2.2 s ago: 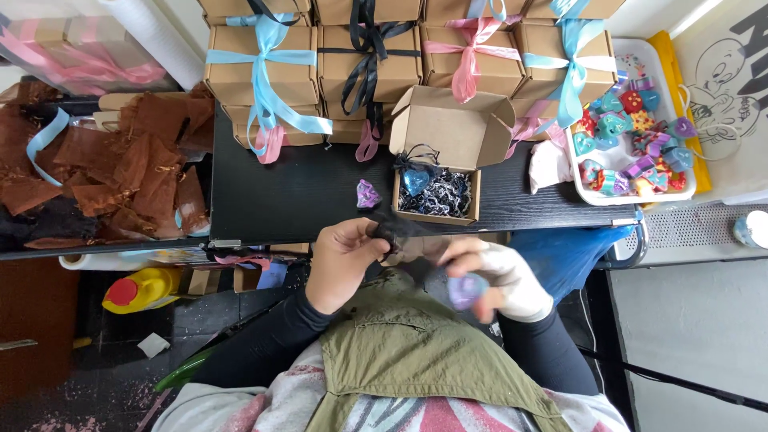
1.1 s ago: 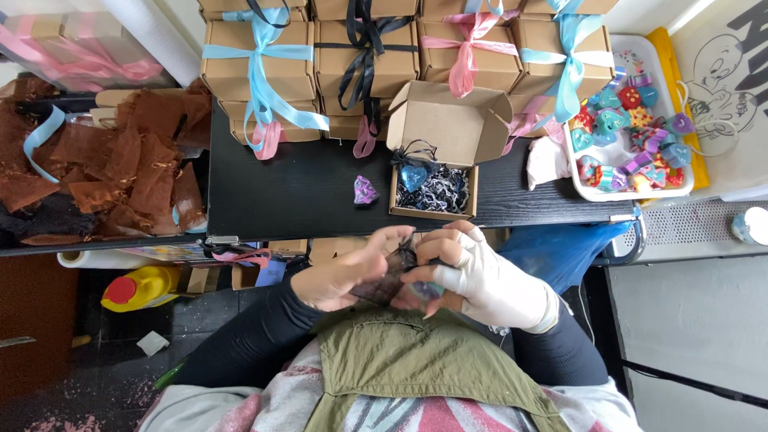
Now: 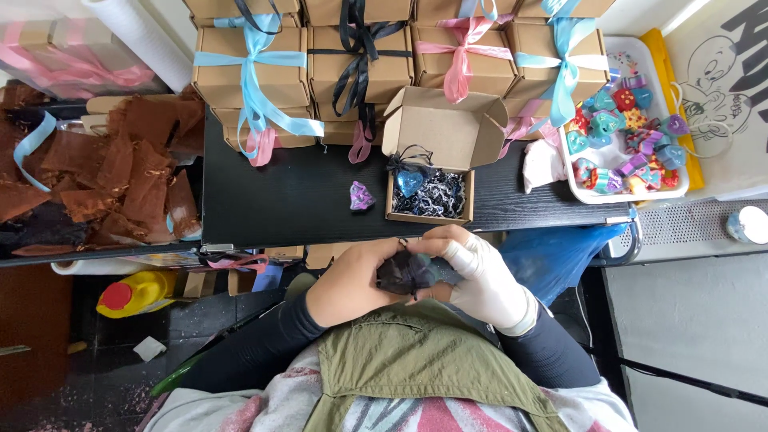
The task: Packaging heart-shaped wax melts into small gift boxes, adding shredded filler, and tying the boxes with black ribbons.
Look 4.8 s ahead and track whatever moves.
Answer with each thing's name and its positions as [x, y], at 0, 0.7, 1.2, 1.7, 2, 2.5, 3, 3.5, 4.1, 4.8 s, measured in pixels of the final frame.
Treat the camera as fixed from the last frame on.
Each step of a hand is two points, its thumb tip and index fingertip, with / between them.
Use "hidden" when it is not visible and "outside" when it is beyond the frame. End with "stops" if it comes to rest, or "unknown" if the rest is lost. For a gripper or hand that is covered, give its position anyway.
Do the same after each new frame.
black organza pouch: [406, 271] [402, 276] [387, 267] [401, 255] [421, 245] [467, 189] [458, 190] stops
purple and blue heart wax melt: [422, 271] [401, 282] [382, 270] [396, 257] [414, 245] [438, 216] [459, 191] stops
purple marbled heart wax melt: [361, 196] [361, 196] [361, 196] [361, 196] [361, 196] [361, 196] [361, 196] [361, 196] [408, 265] [427, 262]
left hand: [411, 296]/[406, 257] [396, 251]/[413, 264] [379, 216]/[393, 229] [383, 209]/[385, 212] [404, 224]/[405, 226] [417, 232]/[418, 221] [409, 228]/[413, 220] [373, 221]/[355, 176] [410, 285]/[415, 239] [191, 122]/[191, 110]
right hand: [417, 301]/[420, 250] [428, 279]/[429, 268] [417, 291]/[414, 288] [403, 284]/[404, 236] [424, 259]/[422, 239] [491, 192]/[470, 172] [472, 188]/[454, 175] [483, 203]/[486, 186] [426, 261]/[394, 226] [445, 266]/[423, 246]

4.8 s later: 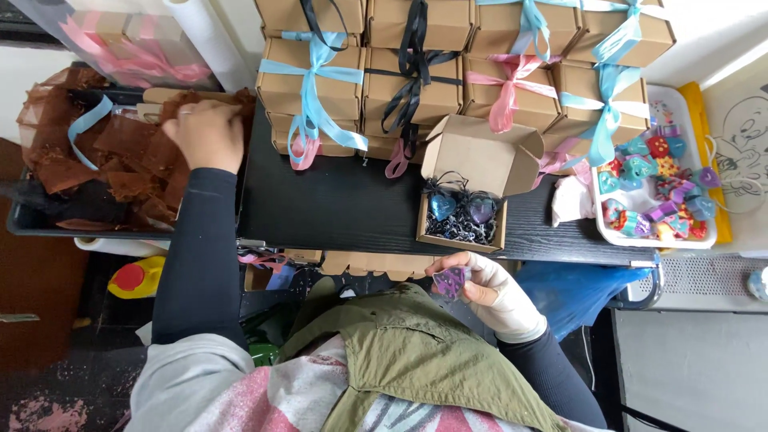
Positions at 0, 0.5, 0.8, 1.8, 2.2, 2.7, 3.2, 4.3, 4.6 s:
purple marbled heart wax melt: [449, 282] [450, 288] [454, 281] [451, 323] [452, 332] [446, 334] [515, 307] [442, 272] [438, 273]
brown organza pouch: [182, 110] [356, 196] [431, 247] [402, 310] [406, 312] [422, 290] [427, 281] [431, 274] [431, 274]
left hand: [235, 120]/[236, 110] [329, 209]/[324, 210] [403, 255]/[398, 250] [440, 285]/[430, 280] [433, 300]/[412, 287] [418, 327]/[455, 270] [417, 297]/[438, 270] [455, 304]/[451, 268] [447, 306]/[448, 264]
right hand: [465, 288]/[445, 266] [471, 295]/[444, 275] [460, 303]/[448, 267] [455, 351]/[433, 318] [456, 360]/[437, 329] [447, 353]/[430, 328] [520, 340]/[509, 302] [445, 307]/[460, 272] [442, 295]/[457, 282]

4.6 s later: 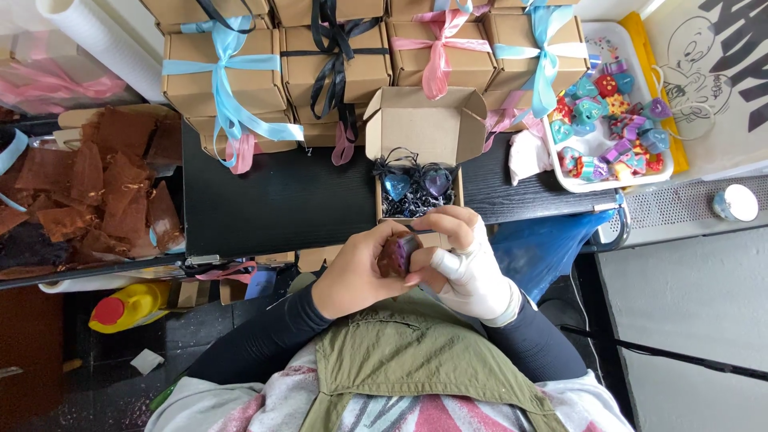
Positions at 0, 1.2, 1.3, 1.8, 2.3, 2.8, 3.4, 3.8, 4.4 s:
small cardboard gift box: [421, 164] [421, 164] [421, 164] [421, 164] [421, 164] [422, 172] [413, 179] [416, 179] [422, 183]
purple marbled heart wax melt: [400, 254] [399, 271] [396, 270] [373, 268] [400, 248] [425, 216] [409, 218] [418, 218] [418, 218]
brown organza pouch: [394, 257] [403, 261] [400, 258] [383, 264] [402, 242] [428, 207] [414, 208] [422, 209] [422, 209]
left hand: [416, 285]/[412, 242] [403, 234]/[416, 233] [396, 227]/[415, 225] [344, 207]/[372, 194] [368, 209]/[385, 193] [396, 233]/[393, 226] [392, 237]/[371, 208] [397, 220]/[383, 189] [409, 246]/[394, 207]
right hand: [406, 276]/[416, 261] [423, 261]/[437, 250] [421, 259]/[432, 246] [457, 293]/[468, 289] [413, 239]/[412, 224] [428, 200]/[436, 183] [413, 211]/[429, 185] [427, 228]/[434, 222] [486, 175]/[496, 152]

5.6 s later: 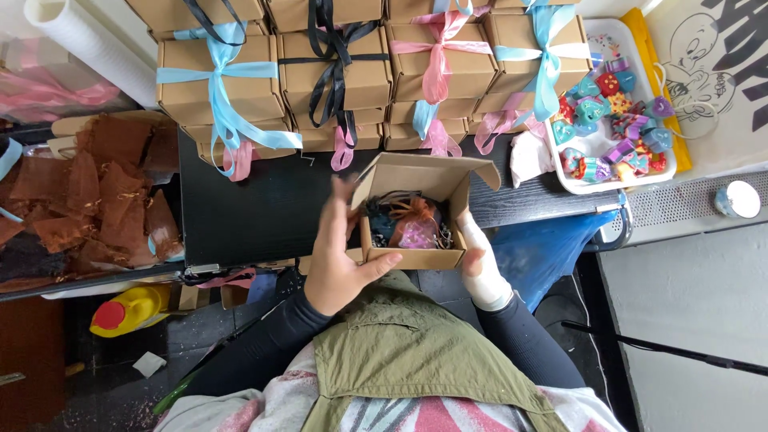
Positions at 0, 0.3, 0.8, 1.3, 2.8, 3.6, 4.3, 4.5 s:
small cardboard gift box: [414, 216] [408, 219] [399, 234] [404, 247] [383, 198] [377, 175] stops
purple marbled heart wax melt: [415, 235] [408, 234] [398, 234] hidden hidden hidden hidden hidden
brown organza pouch: [415, 226] [407, 224] [398, 228] hidden hidden hidden hidden hidden
black ribbon: hidden hidden hidden hidden hidden hidden [177, 283] [155, 277]
left hand: [400, 257]/[336, 180] [386, 249]/[360, 187] [376, 249]/[359, 196] [386, 271]/[368, 231] [359, 240]/[362, 219] [188, 280]/[173, 291] [172, 283]/[157, 294] [143, 258]/[136, 265]
right hand: [477, 250]/[455, 191] [448, 282]/[453, 187] [432, 292]/[445, 199] [438, 283]/[444, 227] [399, 248]/[390, 232] [380, 225]/[382, 210] stops

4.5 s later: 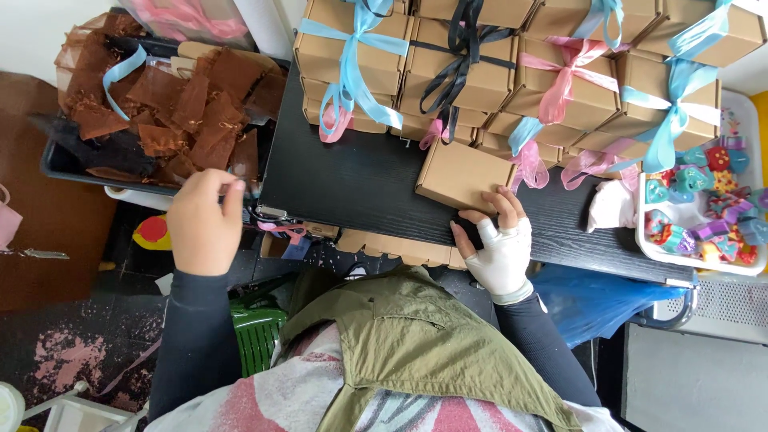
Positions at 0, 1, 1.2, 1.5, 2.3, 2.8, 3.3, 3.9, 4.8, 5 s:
small cardboard gift box: [466, 178] [466, 178] [466, 178] [466, 178] [466, 178] [473, 179] [474, 196] [462, 221] [483, 226] [515, 215]
black ribbon: [246, 206] [446, 247] [455, 240] [476, 247] [479, 243] [408, 239] [416, 249] [451, 244] [505, 236] [506, 235]
left hand: [242, 186]/[234, 190] [409, 245]/[410, 248] [386, 220]/[385, 228] [409, 252]/[407, 219] [374, 233]/[385, 241] [336, 223]/[353, 151] [376, 208]/[399, 192] [433, 220]/[420, 188] [444, 208]/[419, 162] [438, 213]/[414, 151]
right hand: [456, 226]/[465, 216] [471, 275]/[467, 251] [524, 273]/[523, 249] [549, 281]/[561, 257] [588, 250]/[593, 268] [477, 216]/[510, 161] [461, 233]/[506, 182] [429, 283]/[491, 226] [537, 234]/[531, 252] [530, 247]/[531, 256]

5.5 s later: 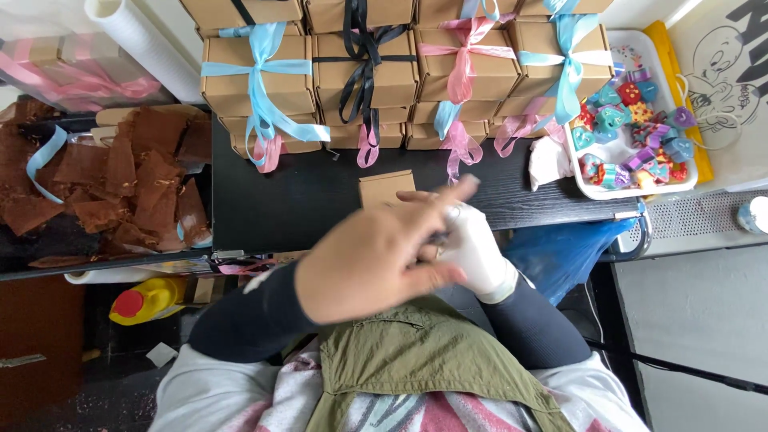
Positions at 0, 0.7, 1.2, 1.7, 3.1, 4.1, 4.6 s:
small cardboard gift box: [388, 192] [401, 225] [390, 220] [388, 220] [393, 222] [414, 216] [416, 219]
black ribbon: [439, 238] [500, 244] [500, 215] [511, 215] [383, 231] [415, 217] [413, 222]
left hand: [457, 274]/[455, 172] [429, 280]/[446, 180] [414, 261]/[440, 204] [413, 259]/[425, 200] [414, 208]/[415, 157] [398, 220]/[395, 179] [390, 213]/[389, 180]
right hand: [403, 243]/[410, 196] [489, 182]/[476, 183] [550, 172]/[535, 176] [583, 176]/[582, 166] [417, 201]/[415, 213] [441, 217]/[461, 211] [439, 225]/[475, 233]

